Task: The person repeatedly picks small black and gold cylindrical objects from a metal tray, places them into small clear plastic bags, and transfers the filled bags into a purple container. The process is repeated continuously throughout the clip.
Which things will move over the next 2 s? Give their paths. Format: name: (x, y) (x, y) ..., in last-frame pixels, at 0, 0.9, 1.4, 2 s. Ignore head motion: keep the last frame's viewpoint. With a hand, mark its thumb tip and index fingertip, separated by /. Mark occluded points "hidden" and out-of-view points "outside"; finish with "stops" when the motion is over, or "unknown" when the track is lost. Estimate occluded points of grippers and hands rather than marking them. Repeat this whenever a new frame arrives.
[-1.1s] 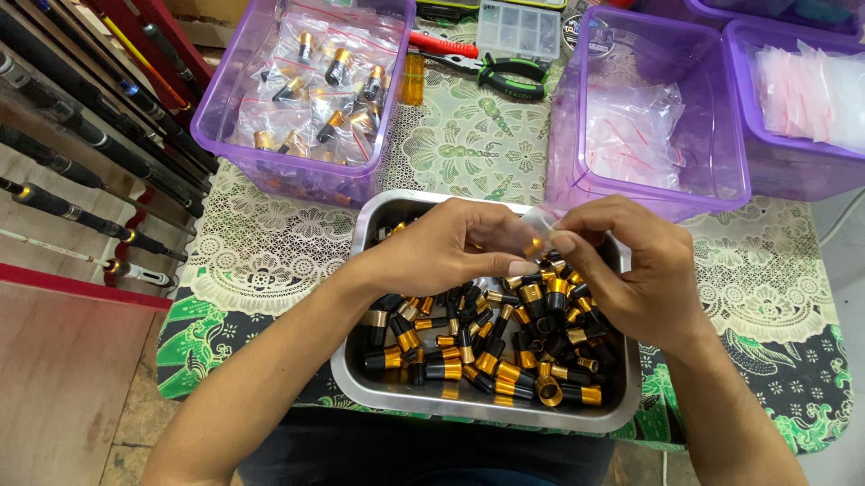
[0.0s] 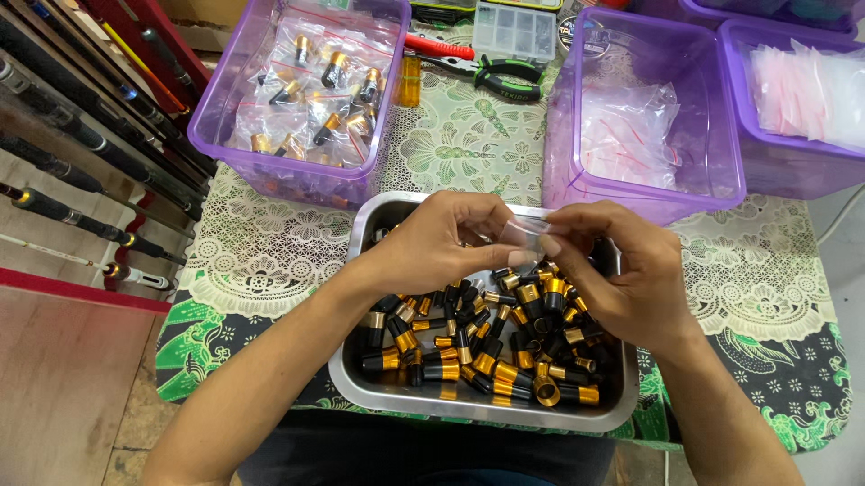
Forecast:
left hand: (527, 261)/(524, 252) (524, 232)/(529, 235) (522, 232)/(534, 227) (530, 234)/(539, 238)
right hand: (546, 243)/(552, 221) (556, 240)/(569, 217) (544, 243)/(553, 216) (530, 241)/(535, 245)

